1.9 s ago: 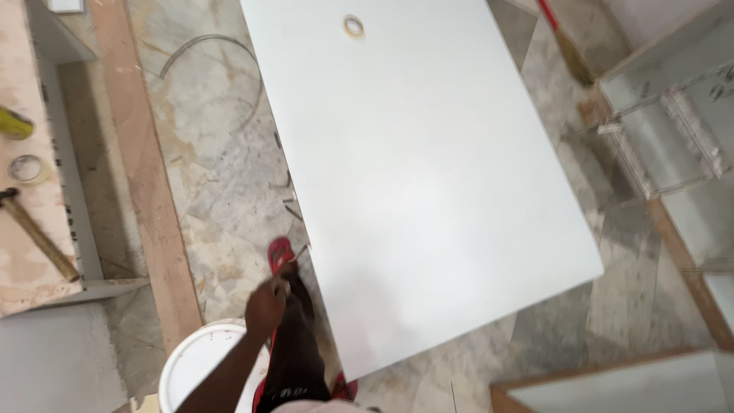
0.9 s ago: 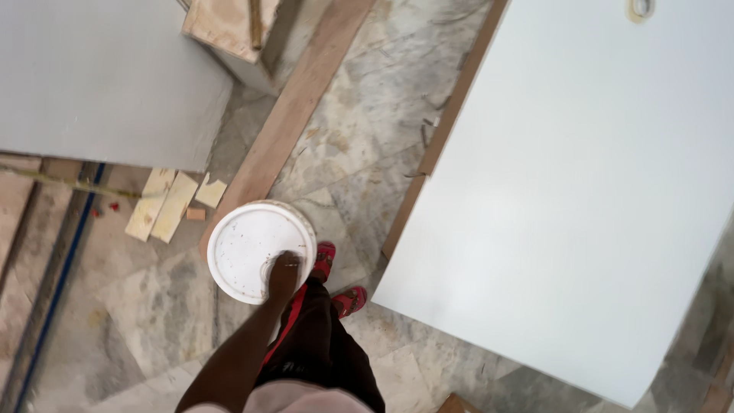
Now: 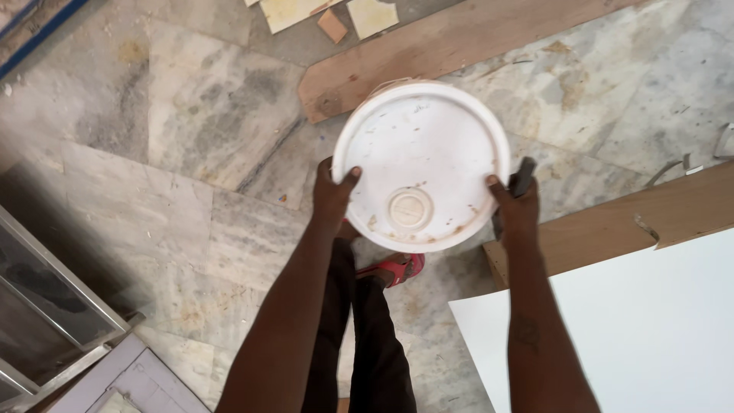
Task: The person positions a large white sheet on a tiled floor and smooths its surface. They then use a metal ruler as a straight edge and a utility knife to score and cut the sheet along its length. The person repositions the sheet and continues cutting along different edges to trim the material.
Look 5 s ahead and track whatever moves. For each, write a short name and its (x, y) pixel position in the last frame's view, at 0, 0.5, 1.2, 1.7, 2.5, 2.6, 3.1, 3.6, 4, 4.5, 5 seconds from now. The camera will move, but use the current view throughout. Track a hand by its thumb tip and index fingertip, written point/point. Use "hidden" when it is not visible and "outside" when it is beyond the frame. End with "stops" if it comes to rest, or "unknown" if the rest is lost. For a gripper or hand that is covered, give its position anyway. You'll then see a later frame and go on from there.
white plastic bucket with lid: (421, 166) (355, 210) (162, 119) (259, 117) stops
metal try square: (522, 179) (436, 226) (227, 105) (513, 353) (688, 292) (686, 291) (678, 289) (672, 291) (673, 296) (655, 299) (650, 292)
left hand: (358, 169)/(341, 159) (285, 205)/(271, 189) (177, 251)/(185, 251) (397, 288)/(398, 287) (682, 238)/(635, 234) (684, 238)/(632, 228) (646, 230)/(611, 224) (655, 233)/(604, 227) (658, 228)/(614, 225) (668, 241)/(613, 216) (645, 226)/(609, 209)
right hand: (489, 178)/(505, 176) (411, 231)/(428, 233) (155, 122)/(183, 113) (558, 395)/(537, 396) (681, 310)/(674, 318) (680, 306)/(676, 314) (677, 295)/(669, 307) (671, 295)/(661, 304) (672, 297)/(664, 309) (660, 302)/(654, 316) (652, 289)/(645, 300)

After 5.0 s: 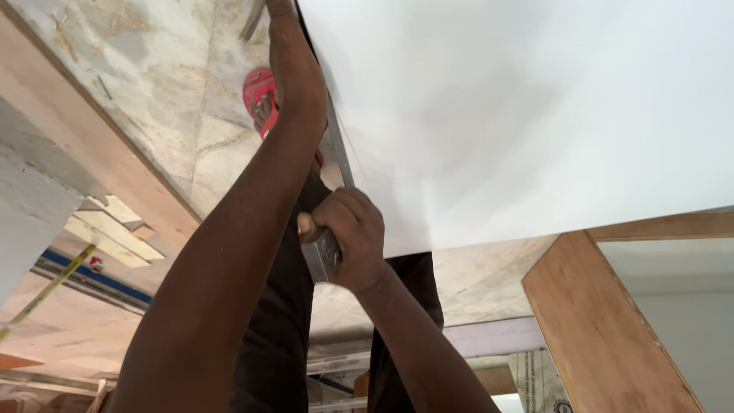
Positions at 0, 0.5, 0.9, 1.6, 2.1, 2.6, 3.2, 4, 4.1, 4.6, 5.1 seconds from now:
metal try square: (341, 155) (343, 181) (343, 173) (362, 188) (364, 202) (367, 213) (376, 229) (368, 227) (367, 223) (374, 225) (381, 253)
left hand: (269, 4)/outside (277, 15)/(315, 19) (277, 41)/(300, 37) (306, 71)/(307, 62) (308, 80)/(310, 71) (303, 103)/(306, 102) (335, 123)/(327, 91) (326, 124)/(320, 99) (325, 126)/(326, 100) (341, 151)/(332, 117) (361, 185)/(348, 144)
right hand: (297, 210)/(320, 223) (293, 225)/(318, 234) (304, 208)/(326, 218) (319, 241)/(336, 243) (327, 242)/(344, 250) (330, 254)/(348, 262) (338, 265)/(353, 270) (338, 249)/(351, 257) (335, 241)/(348, 249) (343, 256)/(356, 262) (355, 277)/(367, 284)

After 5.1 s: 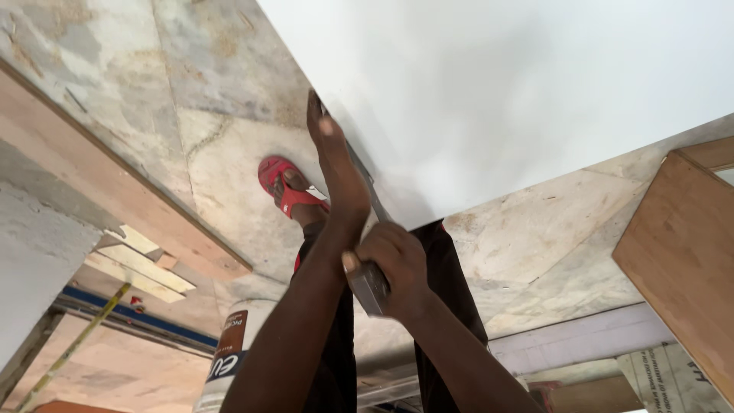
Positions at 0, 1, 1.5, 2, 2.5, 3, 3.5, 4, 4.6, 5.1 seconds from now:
metal try square: (376, 206) (418, 305) (441, 325) (458, 298) (358, 250) (367, 220) (370, 208) (369, 208) (360, 227) (351, 235)
left hand: (327, 114)/(315, 82) (322, 226)/(325, 229) (371, 188)/(360, 181) (348, 203)/(341, 192) (334, 184)/(356, 172) (334, 191)/(352, 171) (338, 189)/(349, 172) (338, 184)/(351, 172) (326, 180)/(347, 169) (331, 175)/(359, 167)
right hand: (344, 245)/(364, 253) (443, 384)/(453, 395) (464, 399)/outside outside (402, 315)/(416, 313) (420, 293)/(440, 280) (427, 283)/(447, 272) (418, 276)/(446, 263) (407, 265)/(425, 264) (396, 268)/(402, 266)

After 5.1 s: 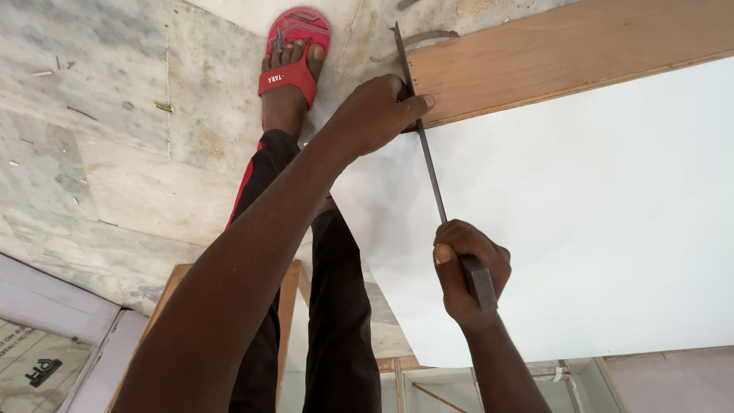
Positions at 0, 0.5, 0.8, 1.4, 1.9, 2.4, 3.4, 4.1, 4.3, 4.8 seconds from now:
metal try square: (432, 174) (430, 169) (429, 162) (436, 191) (441, 186) (451, 211) (457, 240) (460, 268) (457, 279) (459, 290)
left hand: (430, 101)/(406, 112) (429, 97)/(410, 106) (423, 84)/(404, 93) (445, 63)/(396, 22) (435, 73)/(401, 36) (447, 128)/(404, 80) (456, 198)/(421, 143) (459, 246)/(426, 197) (467, 247)/(429, 200) (466, 254)/(430, 216)
right hand: (434, 243)/(445, 252) (423, 238)/(437, 253) (418, 219)/(432, 236) (416, 233)/(433, 251) (414, 223)/(430, 242) (427, 244)/(438, 258) (429, 258)/(440, 268) (434, 312)/(446, 316) (435, 305)/(445, 311) (437, 311)/(445, 315)

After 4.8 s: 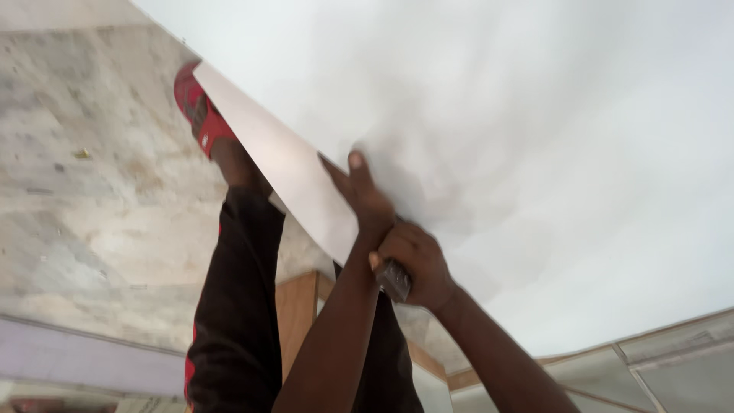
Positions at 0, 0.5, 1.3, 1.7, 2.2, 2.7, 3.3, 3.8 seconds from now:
metal try square: (397, 223) (439, 285) outside (715, 107) (720, 101) (694, 124) (665, 153) (404, 316)
left hand: (353, 157)/(308, 132) (385, 157)/(321, 106) (494, 212)/(536, 166) (494, 207)/(536, 158) (511, 193)/(501, 146) (460, 206)/(432, 180) (388, 217)/(366, 193) (333, 238)/(337, 184)
right hand: (371, 265)/(386, 268) (484, 412)/outside (585, 204)/(636, 212) (540, 188)/(596, 143) (538, 185)/(588, 143) (545, 185)/(600, 134) (530, 183)/(582, 153) (446, 359)/(456, 365)

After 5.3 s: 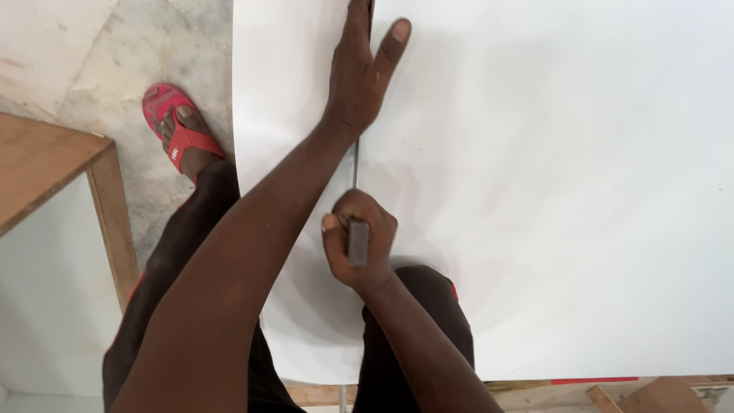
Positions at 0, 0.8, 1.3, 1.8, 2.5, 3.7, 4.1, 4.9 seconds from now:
metal try square: (357, 164) (360, 216) (355, 236) (356, 257) (343, 302) (348, 318) (339, 318) (344, 345)
left hand: (402, 34)/outside (393, 118)/(357, 58) (377, 136)/(354, 81) (376, 173)/(353, 121) (344, 257)/(336, 208) (352, 220)/(335, 169) (346, 243)/(327, 195) (345, 301)/(328, 250)
right hand: (324, 214)/(341, 228) (332, 251)/(343, 261) (320, 272)/(335, 285) (326, 293)/(338, 301) (311, 335)/(323, 345) (314, 350)/(324, 357) (310, 337)/(320, 341) (312, 377)/(323, 382)

